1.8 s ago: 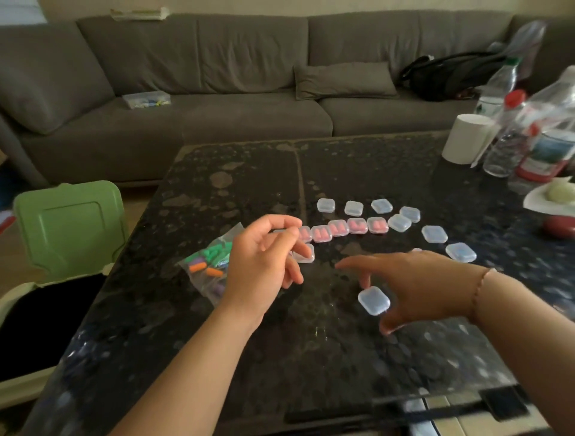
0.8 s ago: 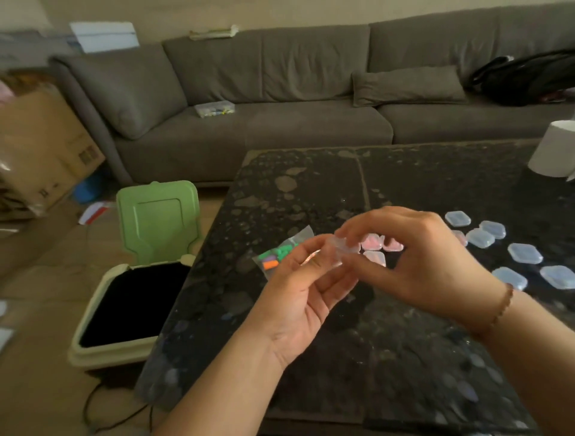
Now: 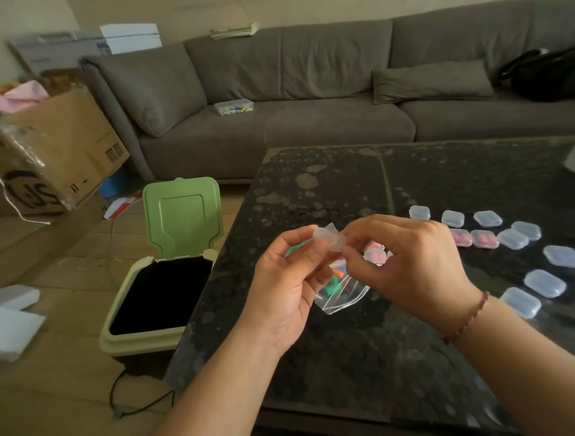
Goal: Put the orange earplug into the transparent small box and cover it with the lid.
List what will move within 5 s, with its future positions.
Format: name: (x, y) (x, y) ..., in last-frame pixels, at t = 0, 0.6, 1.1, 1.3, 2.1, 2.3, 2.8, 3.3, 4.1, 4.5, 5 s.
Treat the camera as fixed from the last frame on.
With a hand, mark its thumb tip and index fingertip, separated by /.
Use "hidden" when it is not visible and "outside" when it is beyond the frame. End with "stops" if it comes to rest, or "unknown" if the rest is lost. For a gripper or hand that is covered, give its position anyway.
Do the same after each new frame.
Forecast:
small transparent lidded box: (329, 238) (297, 243) (265, 243) (265, 246) (267, 250) (269, 248) (328, 252) (338, 255) (265, 241) (271, 240) (274, 240)
clear zip bag of colorful earplugs: (334, 283) (334, 283) (334, 283) (317, 264) (314, 264) (316, 262) (316, 256) stops
orange foam earplug: hidden hidden hidden hidden hidden (334, 273) (330, 251) (331, 271) (265, 253) (270, 252) (271, 252)
left hand: (332, 240)/(324, 229) (304, 245)/(298, 223) (266, 226)/(282, 236) (267, 227)/(281, 240) (263, 231)/(287, 240) (263, 231)/(290, 239) (314, 240)/(335, 237) (320, 245)/(341, 240) (260, 236)/(277, 228) (262, 240)/(281, 230) (266, 239)/(285, 231)
right hand: (346, 241)/(347, 245) (362, 223)/(361, 222) (345, 279)/(334, 270) (339, 272)/(333, 262) (334, 297)/(335, 283) (336, 263)/(336, 268) (336, 239)/(330, 257) (328, 251)/(334, 267) (334, 287)/(326, 279) (309, 264)/(313, 265) (315, 261)/(313, 261)

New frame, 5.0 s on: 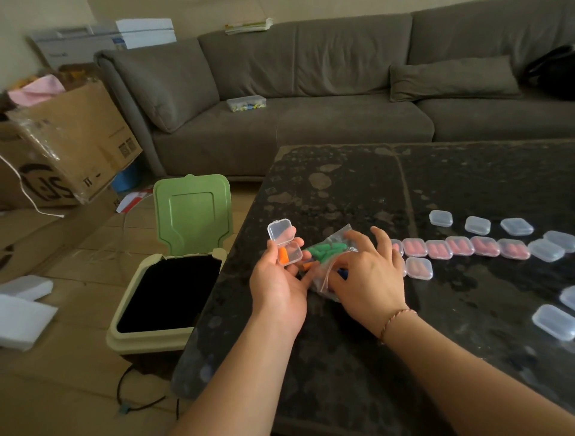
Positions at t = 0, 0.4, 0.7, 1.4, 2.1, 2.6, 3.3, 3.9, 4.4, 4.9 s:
small transparent lidded box: (286, 243) (283, 244) (287, 239) (338, 250) (359, 257) (372, 270) (415, 246) (444, 268) stops
small transparent lidded box: (554, 322) (554, 322) (554, 322) (554, 322) (554, 322) (554, 322) hidden hidden (565, 322) (470, 262)
clear zip bag of colorful earplugs: (329, 263) (331, 265) (352, 273) (392, 304) stops
orange foam earplug: (283, 255) (280, 256) (283, 251) (332, 263) (358, 270) (370, 277) (410, 247) (430, 259) (444, 268) (444, 268)
orange foam earplug: hidden hidden (366, 271) (433, 246) (367, 268) (379, 276) (417, 248) (436, 260) (450, 268) (450, 268)
left hand: (278, 241)/(298, 234) (279, 241)/(297, 234) (292, 233)/(303, 227) (327, 241)/(351, 239) (364, 250)/(380, 239) (347, 247)/(384, 252) (427, 256)/(406, 201) (378, 228)/(381, 220) (382, 230)/(391, 223) (431, 248)/(458, 264)
right hand: (329, 266)/(326, 266) (323, 274)/(325, 261) (370, 278)/(368, 266) (433, 249)/(431, 237) (367, 258)/(361, 242) (369, 260)/(359, 244) (414, 265)/(424, 243) (449, 266)/(451, 257) (536, 320)/(546, 301) (462, 287)/(459, 196)

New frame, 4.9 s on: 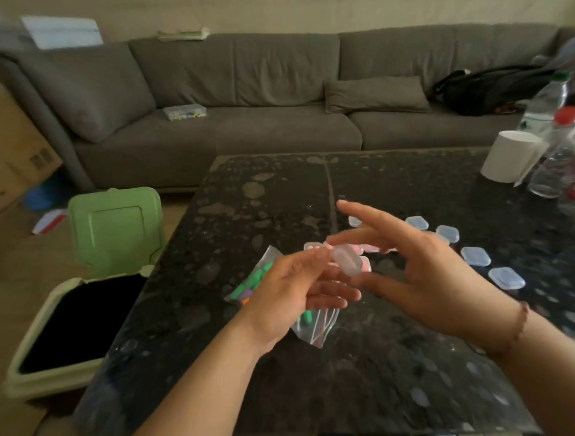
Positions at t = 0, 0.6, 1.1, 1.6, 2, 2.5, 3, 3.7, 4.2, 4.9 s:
small transparent lidded box: (347, 260) (279, 250) (259, 247) (269, 240) (263, 244) (263, 249) (264, 246) (261, 250) (283, 263) (233, 267)
left hand: (326, 249)/(352, 261) (298, 269)/(280, 238) (280, 243)/(282, 230) (258, 228)/(285, 230) (264, 238)/(286, 235) (262, 241)/(286, 236) (262, 244)/(279, 238) (269, 251)/(275, 242) (298, 281)/(297, 254) (244, 244)/(247, 242)
right hand: (351, 282)/(338, 202) (280, 266)/(283, 242) (281, 260)/(280, 230) (291, 248)/(284, 225) (286, 250)/(284, 227) (274, 260)/(281, 236) (287, 250)/(294, 251) (287, 250)/(292, 256) (291, 236)/(293, 241) (321, 303)/(311, 297)

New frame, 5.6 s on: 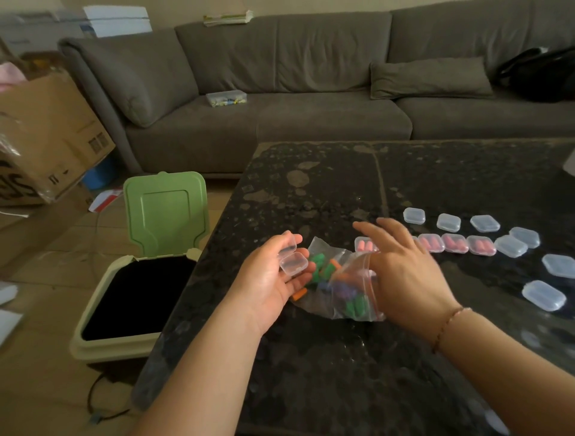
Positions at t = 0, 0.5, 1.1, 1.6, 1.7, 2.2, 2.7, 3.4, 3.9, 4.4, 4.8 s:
small transparent lidded box: (292, 259) (337, 284) (340, 306) (314, 247) (307, 241) (295, 243) (294, 249) (297, 260) (295, 257) (316, 254) (322, 260)
clear zip bag of colorful earplugs: (337, 286) (360, 302) (360, 302) (360, 302) (360, 302) (342, 284) (336, 275) (326, 272) (330, 270) (345, 285) (345, 285)
orange foam earplug: (335, 264) (365, 273) (337, 305) (313, 253) (306, 248) (298, 253) (296, 261) (294, 267) (293, 271) (314, 260) (318, 265)
orange foam earplug: hidden hidden hidden hidden hidden hidden hidden hidden (345, 264) (339, 251) (332, 261)
left hand: (295, 234)/(305, 238) (352, 239)/(375, 274) (351, 246)/(376, 290) (307, 213)/(339, 217) (293, 211)/(325, 210) (311, 227)/(311, 210) (304, 254)/(309, 218) (302, 274)/(311, 235) (296, 267)/(307, 232) (320, 235)/(338, 221) (320, 238)/(349, 230)
right hand: (357, 284)/(351, 272) (375, 271)/(368, 265) (349, 295)/(344, 304) (414, 217)/(410, 225) (411, 245)/(404, 253) (364, 277)/(367, 286) (367, 276)/(367, 279) (335, 269)/(339, 264) (349, 274)/(356, 276) (355, 254)/(351, 259) (348, 269)/(343, 261)

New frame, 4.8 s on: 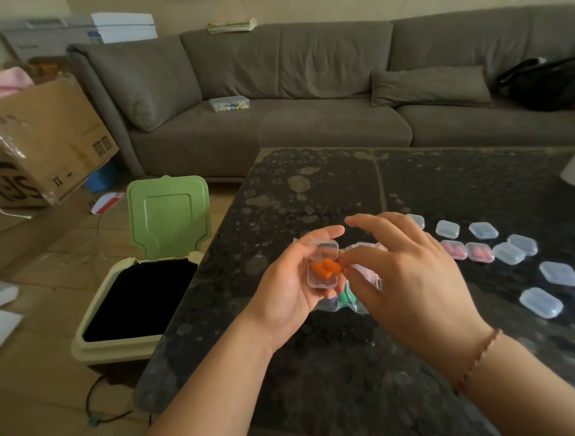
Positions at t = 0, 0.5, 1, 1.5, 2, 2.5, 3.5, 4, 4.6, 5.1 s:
small transparent lidded box: (323, 264) (326, 263) (323, 257) (295, 242) (335, 262) (332, 261) (400, 266) (433, 274) (469, 274) (441, 274)
orange foam earplug: (319, 270) (322, 267) (321, 270) (293, 254) (329, 273) (327, 270) (400, 269) (423, 274) (462, 274) (439, 273)
orange foam earplug: (332, 266) (334, 369) (334, 369) (332, 364) (350, 250) (336, 266) (401, 269) (419, 276) (463, 276) (449, 273)
left hand: (321, 243)/(349, 236) (320, 245)/(347, 234) (321, 241)/(345, 231) (289, 228)/(311, 212) (328, 241)/(351, 230) (324, 237)/(347, 226) (409, 268)/(367, 198) (423, 281)/(390, 210) (365, 247)/(375, 234) (382, 254)/(389, 240)
right hand: (348, 274)/(343, 266) (329, 271)/(329, 268) (321, 276)/(325, 274) (313, 351)/(317, 331) (348, 255)/(352, 241) (338, 263)/(329, 261) (379, 292)/(373, 244) (398, 294)/(390, 264) (445, 282)/(454, 270) (525, 279)/(518, 268)

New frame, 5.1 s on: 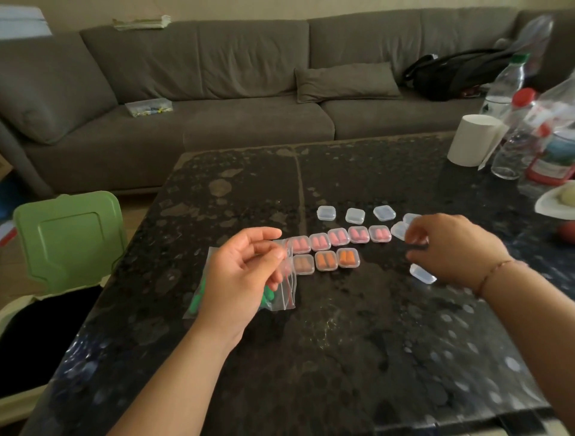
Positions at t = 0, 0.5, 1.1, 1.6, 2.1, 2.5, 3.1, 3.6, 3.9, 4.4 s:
small transparent lidded box: (422, 273) (360, 269) (252, 260) (202, 267) (165, 272) (171, 270) (177, 268) (178, 268) (176, 264) (210, 270)
clear zip bag of colorful earplugs: (261, 286) (261, 286) (261, 286) (261, 286) (261, 286) (231, 305) (238, 298) (235, 297) (230, 305) (230, 305)
orange foam earplug: hidden (232, 282) (232, 282) (232, 282) (232, 282) (232, 282) (239, 285) (259, 287) (276, 289) (209, 275)
left hand: (279, 251)/(283, 236) (305, 250)/(327, 267) (257, 262)/(276, 247) (209, 269)/(224, 256) (184, 266)/(179, 249) (185, 254)/(194, 250) (192, 251)/(199, 249) (188, 251)/(199, 250) (190, 246)/(202, 242) (211, 252)/(242, 246)
right hand: (409, 252)/(404, 244) (360, 288)/(342, 240) (272, 260)/(272, 254) (223, 261)/(230, 255) (286, 280)/(276, 284) (236, 317)/(250, 305) (252, 283)/(253, 276) (246, 280)/(250, 283) (268, 294)/(280, 298) (214, 277)/(220, 278)

